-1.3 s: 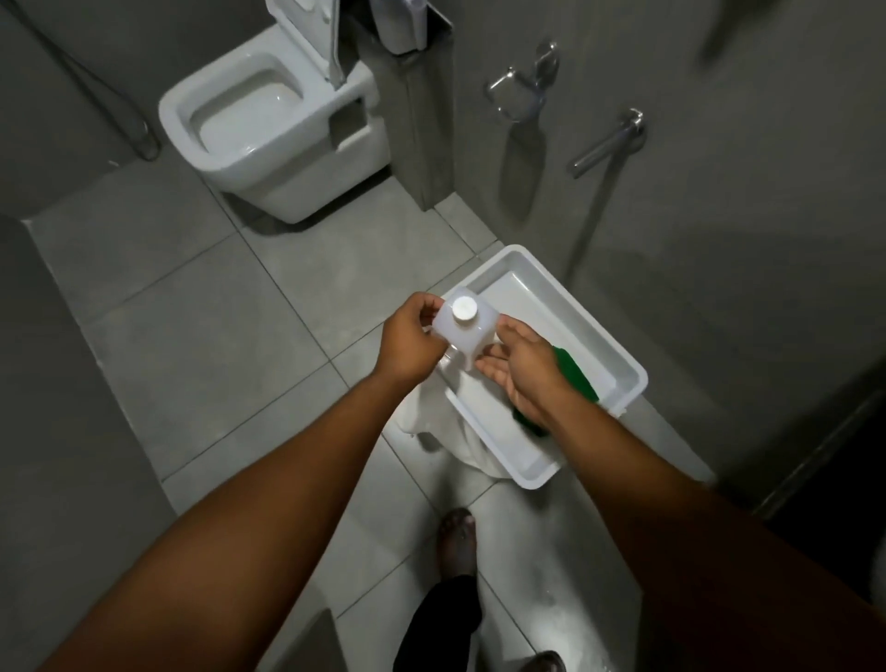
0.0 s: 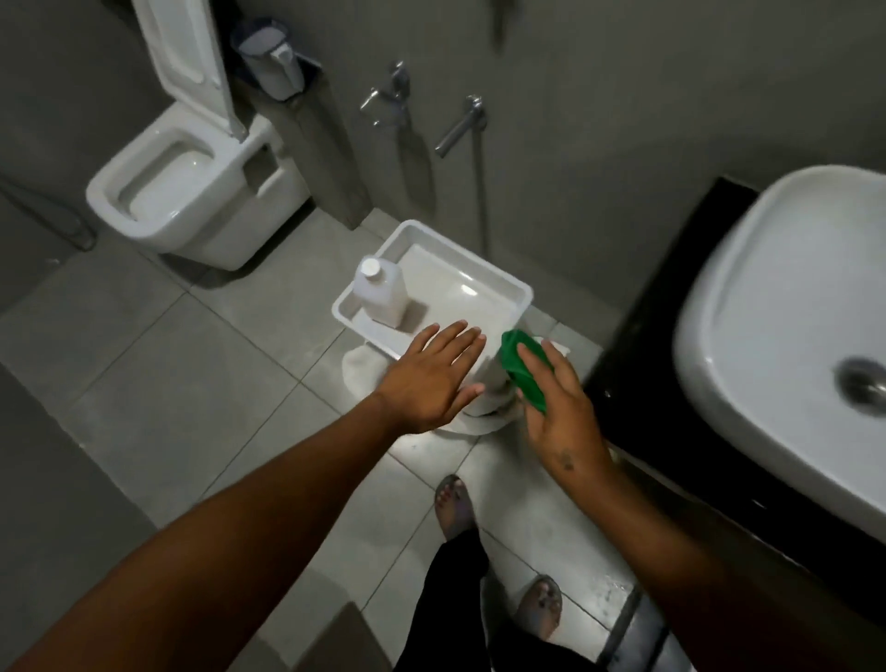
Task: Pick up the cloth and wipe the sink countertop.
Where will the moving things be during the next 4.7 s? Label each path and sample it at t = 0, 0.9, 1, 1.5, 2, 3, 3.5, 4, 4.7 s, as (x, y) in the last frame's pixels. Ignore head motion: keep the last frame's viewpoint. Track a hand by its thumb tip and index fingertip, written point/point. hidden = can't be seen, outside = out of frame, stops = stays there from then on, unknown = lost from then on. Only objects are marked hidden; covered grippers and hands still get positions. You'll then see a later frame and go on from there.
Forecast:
green cloth: (523, 367) outside outside outside (725, 464) (626, 408) (881, 582) (753, 504) (566, 415)
left hand: (481, 382)/(477, 336) outside outside (786, 415)/(831, 380) (758, 366)/(807, 343) (806, 422)/(834, 358) (846, 460)/(855, 387) (811, 435)/(830, 364) (726, 369)/(761, 297)
right hand: (524, 396)/(517, 344) (855, 566)/outside (864, 553)/outside (830, 560)/(861, 560) (673, 452)/(700, 443) (606, 428)/(625, 397) (807, 567)/(833, 552) (697, 503)/(714, 475) (580, 445)/(560, 408)

